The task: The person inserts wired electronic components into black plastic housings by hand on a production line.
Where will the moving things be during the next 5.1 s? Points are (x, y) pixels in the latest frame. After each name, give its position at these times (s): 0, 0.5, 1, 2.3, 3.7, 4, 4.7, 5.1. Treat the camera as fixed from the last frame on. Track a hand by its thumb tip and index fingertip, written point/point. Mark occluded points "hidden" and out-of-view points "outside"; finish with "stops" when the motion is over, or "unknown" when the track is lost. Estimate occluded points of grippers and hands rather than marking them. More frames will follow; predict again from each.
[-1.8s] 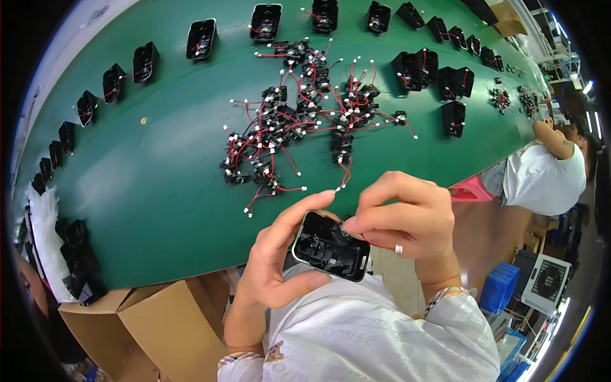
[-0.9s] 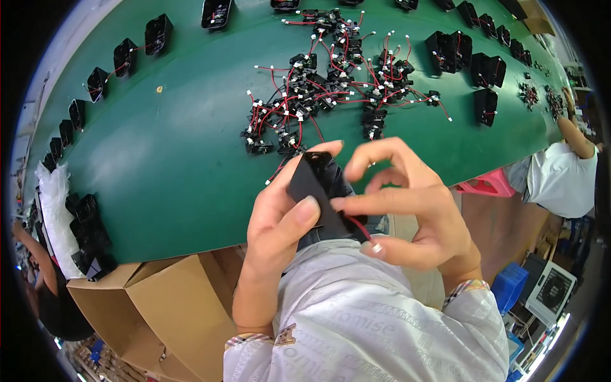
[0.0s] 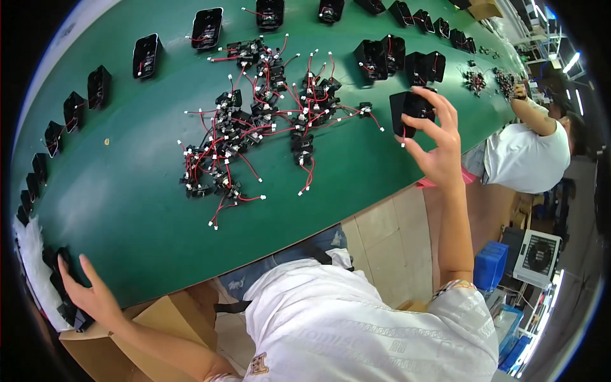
black plastic housing: hidden (70, 278) (83, 269) (254, 231) (395, 128) (397, 122) stops
black plastic housing: hidden hidden hidden hidden hidden hidden (61, 267) (66, 251)
small black component with red wire: (365, 109) (365, 109) (380, 109) (265, 248) hidden hidden hidden hidden
small black component with red wire: hidden hidden hidden hidden hidden hidden (293, 141) (331, 140)
left hand: (78, 257)/(57, 252) (76, 264)/(59, 269) (87, 263)/(69, 259) (291, 253)/(208, 203) (93, 243)/(73, 234) (83, 261)/(67, 262) (69, 263)/(57, 260) (70, 264)/(54, 250)
right hand: (409, 139)/(408, 118) (421, 131)/(422, 106) (391, 114)/(391, 108) (280, 247)/(280, 240) (388, 154)/(399, 138) (396, 144)/(400, 127) (306, 160)/(299, 151) (342, 140)/(334, 133)

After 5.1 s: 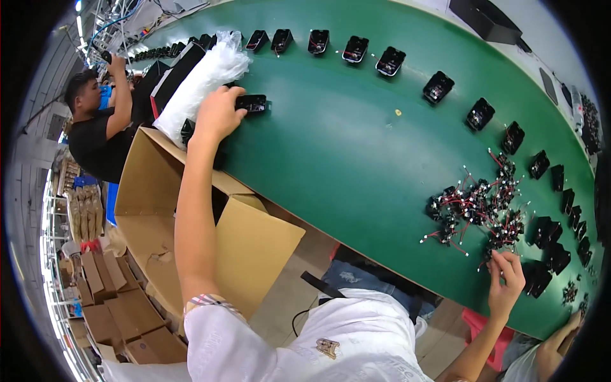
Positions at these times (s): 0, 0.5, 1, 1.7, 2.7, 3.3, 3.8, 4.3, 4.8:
black plastic housing: (251, 104) (333, 160) (448, 267) (449, 265) (489, 271) (549, 298) (547, 288) stops
black plastic housing: hidden hidden hidden hidden hidden hidden hidden (226, 104) (353, 190)
small black component with red wire: (491, 256) (495, 260) (452, 293) (445, 279) hidden hidden hidden hidden hidden
left hand: (242, 113)/(241, 91) (325, 175)/(353, 145) (432, 292)/(461, 252) (436, 278)/(459, 241) (482, 263)/(465, 262) (259, 122)/(240, 106) (216, 117)/(211, 93) (230, 104)/(224, 95) (351, 174)/(357, 178)
right hand: (495, 262)/(496, 254) (497, 262)/(503, 258) (452, 292)/(463, 288) (444, 284)/(455, 280) (492, 296)/(480, 273) (535, 308)/(543, 302) (541, 313)/(555, 300) (473, 261)/(484, 247) (478, 259)/(484, 245)

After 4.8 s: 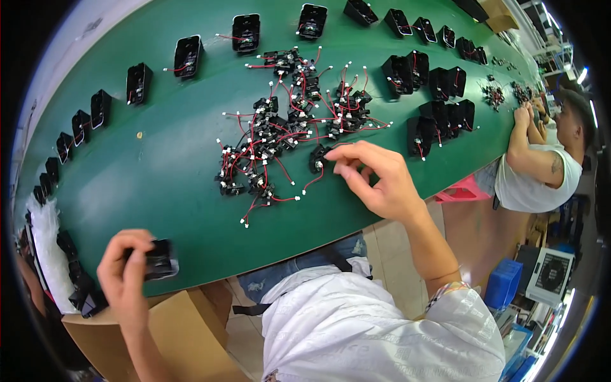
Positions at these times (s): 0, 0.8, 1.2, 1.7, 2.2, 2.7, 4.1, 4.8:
black plastic housing: (153, 260) (317, 240) (309, 253) (304, 247) (281, 224) (275, 210) (302, 227) (305, 226)
small black component with red wire: (323, 156) (325, 169) (328, 168) (314, 185) hidden hidden (341, 198) (327, 206)
left hand: (138, 250)/(144, 247) (335, 261)/(314, 225) (323, 280)/(303, 219) (316, 267)/(299, 214) (289, 209)/(283, 190) (257, 210)/(273, 179) (296, 242)/(269, 154) (302, 236)/(300, 172)
right hand: (345, 174)/(334, 157) (325, 183)/(335, 164) (336, 177)/(324, 159) (330, 186)/(314, 175) (281, 199)/(292, 185) (274, 196)/(280, 181) (346, 207)/(346, 182) (339, 213)/(344, 202)

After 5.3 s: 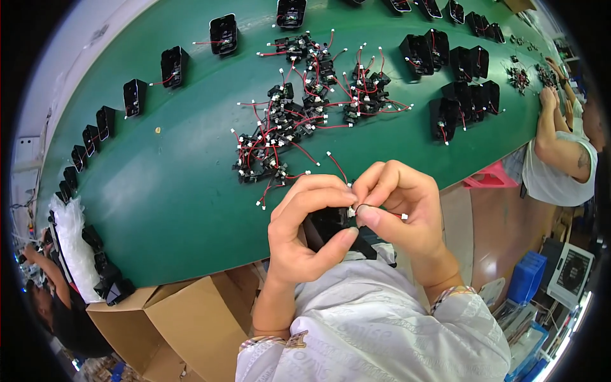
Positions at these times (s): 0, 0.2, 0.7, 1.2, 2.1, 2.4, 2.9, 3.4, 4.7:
black plastic housing: (327, 227) (325, 237) (323, 230) (322, 234) (338, 196) (329, 204) (326, 200) (372, 180) (497, 92)
small black component with red wire: (350, 211) (332, 216) (329, 209) (348, 231) (342, 215) (337, 222) hidden hidden hidden
left hand: (353, 231)/(349, 197) (332, 225)/(336, 200) (330, 224)/(331, 195) (285, 233)/(306, 165) (331, 238)/(320, 176) (316, 263)/(306, 194) (341, 255)/(309, 189) (386, 209)/(375, 158) (75, 186)/(63, 176)
right hand: (363, 216)/(372, 205) (350, 214)/(353, 200) (348, 216)/(343, 200) (353, 232)/(360, 218) (354, 219)/(359, 207) (348, 223)/(353, 214) (352, 219)/(351, 204) (394, 225)/(370, 182) (501, 114)/(502, 99)

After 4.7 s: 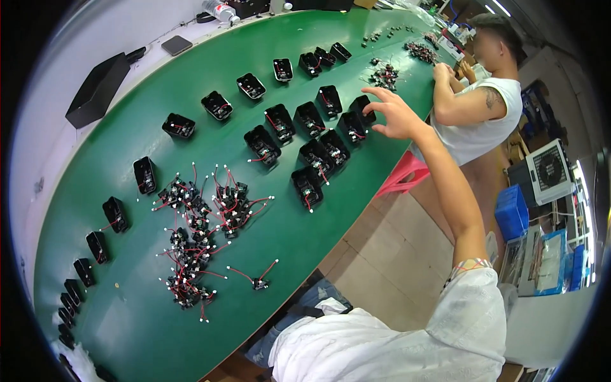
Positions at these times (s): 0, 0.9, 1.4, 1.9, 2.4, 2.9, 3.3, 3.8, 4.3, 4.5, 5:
black plastic housing: hidden outside (134, 373) (174, 340) (228, 338) (258, 329) (263, 332) (250, 321) (230, 317) (222, 322) (231, 321)
small black component with red wire: (259, 284) (259, 284) (255, 275) (272, 251) (287, 251) (284, 254) (283, 251) (264, 313) (238, 328) (229, 334) hidden
small black component with red wire: (264, 284) (264, 284) (262, 272) (281, 196) stops
left hand: (70, 340)/(56, 331) outside (138, 369)/(137, 380) (185, 343)/(152, 338) (250, 352)/(199, 331) (275, 345)/(230, 314) (276, 350)/(235, 316) (265, 333)/(223, 302) (252, 322)/(220, 324) (243, 325)/(207, 332) (249, 323)/(224, 319)
right hand: (377, 126)/(370, 112) (291, 249)/(282, 240) (269, 274)/(262, 267) (286, 253)/(275, 247) (295, 232)/(286, 220) (293, 258)/(282, 248) (290, 250)/(282, 247) (261, 311)/(266, 305) (239, 333)/(248, 328) (232, 335)/(241, 330) (252, 331)/(251, 326)

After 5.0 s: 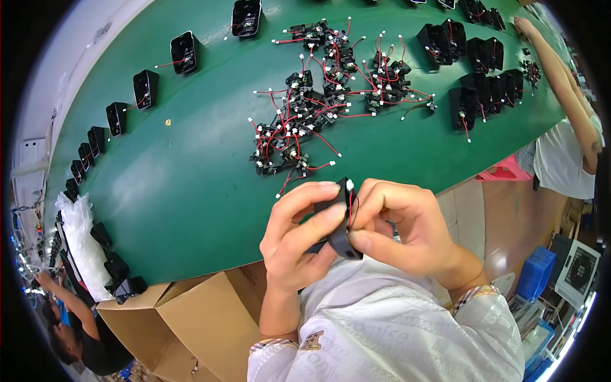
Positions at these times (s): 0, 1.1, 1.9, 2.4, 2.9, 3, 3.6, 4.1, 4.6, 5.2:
black plastic housing: (336, 220) (386, 198) (466, 119) (460, 117) (453, 116) stops
black plastic housing: hidden hidden hidden hidden (128, 268) (124, 270) (150, 242) (304, 232) (294, 235) (303, 226)
small black component with red wire: (431, 106) (431, 106) (431, 106) (435, 103) (440, 99) (418, 127) (348, 179) (321, 223) (325, 229) (335, 235)
left hand: (351, 230)/(339, 213) (385, 225)/(397, 180) (108, 249)/(91, 242) (86, 206)/(80, 205) (133, 271)/(122, 261) (130, 272)/(120, 262) (168, 255)/(149, 244) (326, 262)/(280, 193) (235, 229)/(311, 216) (241, 227)/(290, 202)
right hand: (355, 244)/(359, 236) (413, 226)/(394, 203) (473, 147)/(467, 122) (418, 118)/(423, 99) (455, 98)/(440, 86) (435, 124)/(419, 113) (357, 182)/(354, 169) (331, 227)/(328, 218) (330, 232)/(329, 221) (338, 237)/(339, 229)

